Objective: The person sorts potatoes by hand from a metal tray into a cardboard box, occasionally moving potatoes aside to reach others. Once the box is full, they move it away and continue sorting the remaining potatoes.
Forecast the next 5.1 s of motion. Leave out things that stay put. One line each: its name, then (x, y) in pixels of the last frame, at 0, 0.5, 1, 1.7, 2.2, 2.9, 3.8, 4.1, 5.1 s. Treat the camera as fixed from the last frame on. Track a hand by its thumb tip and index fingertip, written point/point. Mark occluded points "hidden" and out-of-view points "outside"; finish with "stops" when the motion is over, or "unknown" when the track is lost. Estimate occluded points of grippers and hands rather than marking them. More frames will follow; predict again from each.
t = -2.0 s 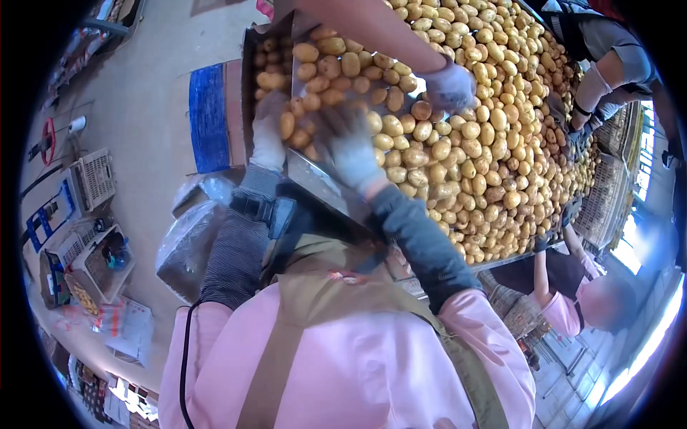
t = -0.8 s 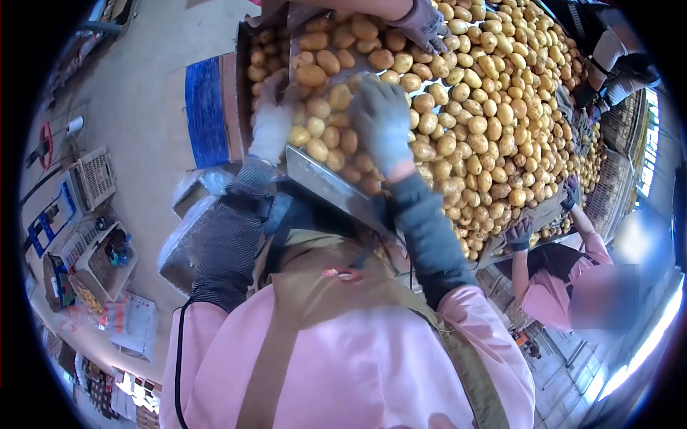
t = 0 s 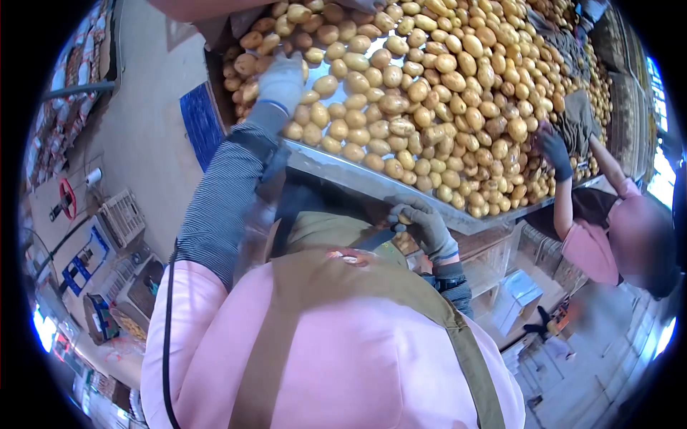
white cardboard box with plastic liner: (218, 256) (218, 256) (218, 256) (218, 256) (218, 256) (236, 260) (215, 257) (232, 219) (238, 149)
left hand: (295, 77)/(295, 58) (303, 126)/(306, 105) (267, 152)/(265, 136) (274, 119)/(262, 101) (245, 160)/(239, 142) (242, 217)/(238, 228) (215, 287)/(215, 284) (237, 252)/(235, 248) (217, 82)/(212, 76)
right hand: (406, 209)/(395, 204) (428, 249)/(427, 248) (305, 114)/(303, 80) (261, 124)/(247, 104) (263, 124)/(250, 102) (264, 124)/(250, 101) (263, 124)/(252, 102) (259, 126)/(252, 108) (261, 116)/(252, 90)

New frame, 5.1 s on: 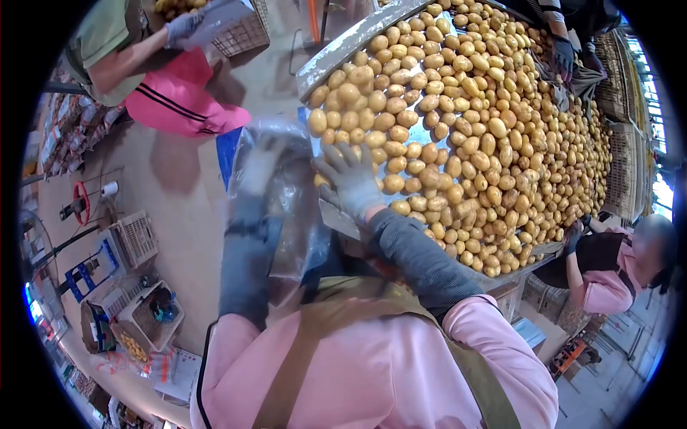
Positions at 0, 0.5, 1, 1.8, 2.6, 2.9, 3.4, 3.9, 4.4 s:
white cardboard box with plastic liner: (281, 204) (274, 183) (279, 166) (288, 158) (277, 138) stops
handful of yellow potatoes: hidden hidden hidden hidden hidden hidden (472, 179) (475, 231) (497, 272)
left hand: (281, 142)/(272, 132) (236, 179)/(231, 180) (273, 180)/(267, 182) (288, 181)/(274, 161) (395, 92)/(400, 80) (411, 87)/(412, 75) (415, 82)/(417, 75) (450, 172)/(455, 158) (506, 174)/(513, 166)
right hand: (324, 184)/(318, 159) (339, 136)/(343, 111) (369, 200)/(375, 172) (377, 80)/(377, 76) (421, 106)/(421, 104) (425, 102)/(421, 97) (493, 174)/(470, 153) (475, 229)/(470, 215) (509, 266)/(504, 254)

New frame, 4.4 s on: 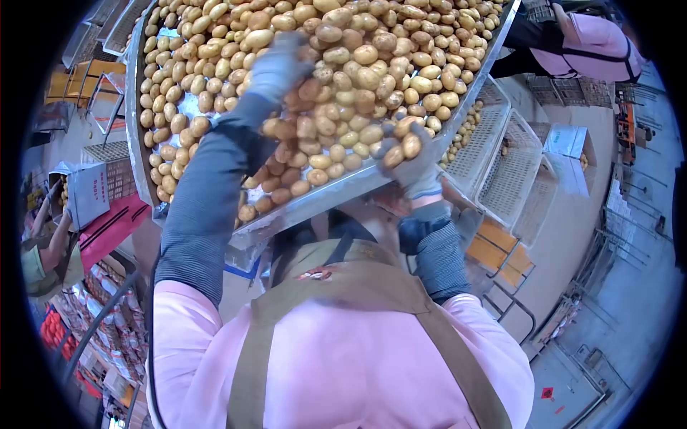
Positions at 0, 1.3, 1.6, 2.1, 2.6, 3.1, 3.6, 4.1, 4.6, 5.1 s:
handful of yellow potatoes: (401, 144) (487, 166) hidden hidden hidden hidden hidden hidden hidden hidden
yellow potato: hidden hidden (289, 65) (354, 157) hidden hidden hidden hidden hidden hidden
left hand: (298, 59)/(297, 45) (312, 117)/(316, 97) (301, 101)/(309, 77) (340, 150)/(331, 118) (299, 54)/(296, 36) (242, 137)/(250, 130) (319, 73)/(330, 44) (282, 95)/(285, 77) (216, 214)/(208, 205) (220, 212)/(206, 204)
right hand: (406, 125)/(392, 117) (502, 157)/(483, 144) (432, 109)/(433, 92) (354, 153)/(344, 137) (431, 63)/(434, 50) (320, 55)/(317, 47) (487, 160)/(481, 156) (484, 158)/(493, 146) (260, 93)/(256, 70) (289, 149)/(282, 124)

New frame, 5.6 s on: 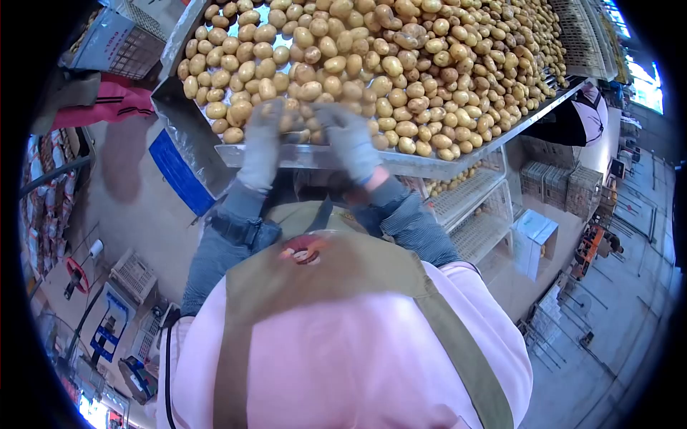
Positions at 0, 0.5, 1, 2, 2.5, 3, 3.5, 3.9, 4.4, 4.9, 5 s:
white cardboard box with plastic liner: (193, 134) (193, 134) (194, 139) (185, 138) (169, 123) stops
left hand: (272, 107)/(279, 105) (196, 148)/(184, 139) (197, 175)/(197, 182) (185, 173)/(169, 169) (214, 110)/(205, 90) (206, 72)/(204, 66) (204, 106)/(199, 101) (185, 113)/(194, 100) (197, 111)/(196, 105) (253, 106)/(244, 92) (241, 110)/(241, 100)
right hand: (329, 110)/(325, 104) (371, 93)/(370, 88) (382, 52)/(380, 44) (377, 31)/(380, 31) (410, 167)/(401, 155) (425, 172)/(429, 166) (240, 110)/(233, 82) (244, 137)/(234, 102) (303, 64)/(309, 56) (245, 101)/(246, 103) (244, 100)/(246, 105)

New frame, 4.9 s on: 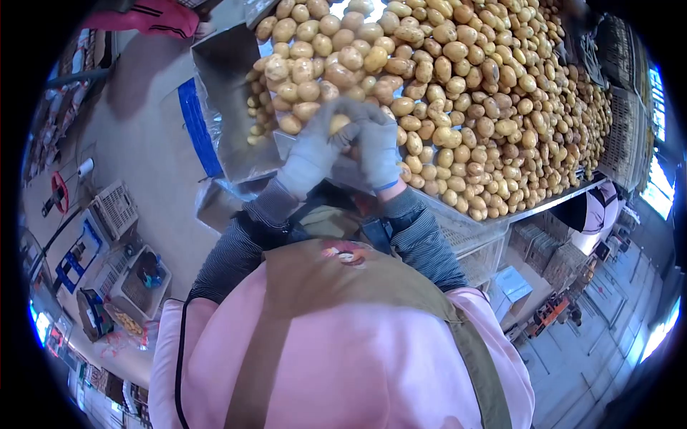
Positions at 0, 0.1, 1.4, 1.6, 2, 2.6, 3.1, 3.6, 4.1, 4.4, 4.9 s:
yellow potato: hidden hidden hidden (418, 216) (481, 241) hidden hidden hidden hidden hidden hidden
large oval yellow potato: hidden hidden hidden hidden hidden (333, 73) (411, 204) (489, 329) hidden hidden hidden
left hand: (357, 127)/(344, 100) (342, 124)/(336, 105) (322, 106)/(329, 93) (383, 105)/(391, 83) (353, 90)/(349, 65) (317, 50)/(345, 61) (407, 174)/(411, 161) (367, 125)/(389, 117) (413, 139)/(416, 147) (380, 112)/(410, 128) (266, 115)/(263, 88)
right hand: (343, 110)/(341, 111) (341, 108)/(338, 112) (483, 218)/(479, 208) (411, 216)/(415, 195) (493, 248)/(500, 243) (400, 94)/(379, 84) (425, 180)/(407, 172) (485, 330)/(485, 327) (492, 250)/(493, 239) (401, 176)/(428, 142) (316, 147)/(321, 103)

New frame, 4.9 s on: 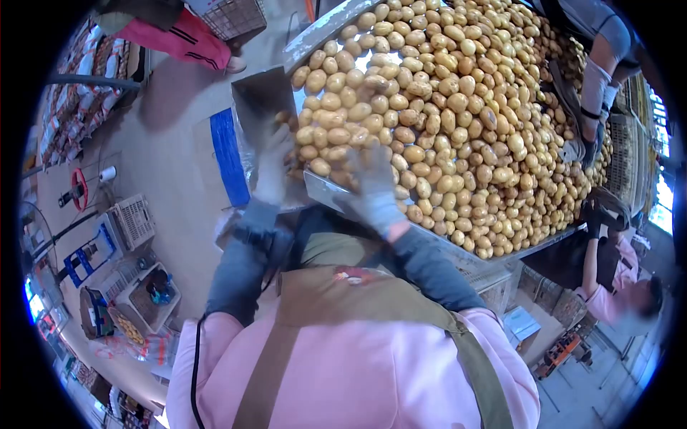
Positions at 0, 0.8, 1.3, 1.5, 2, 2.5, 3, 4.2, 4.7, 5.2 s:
left hand: (300, 156)/(299, 132) (303, 107)/(302, 103) (304, 99)/(304, 97) (293, 107)/(298, 97) (294, 109)/(290, 92) (299, 99)/(295, 90) (294, 98)/(297, 96) (301, 94)/(294, 88) (340, 73)/(337, 69) (345, 149)/(348, 138)
right hand: (342, 187)/(348, 149) (323, 162)/(321, 142) (322, 81)/(327, 66) (311, 113)/(305, 94) (343, 110)/(348, 95) (361, 147)/(362, 125) (348, 170)/(349, 146) (346, 172)/(347, 148) (375, 162)/(387, 137) (388, 195)/(391, 181)

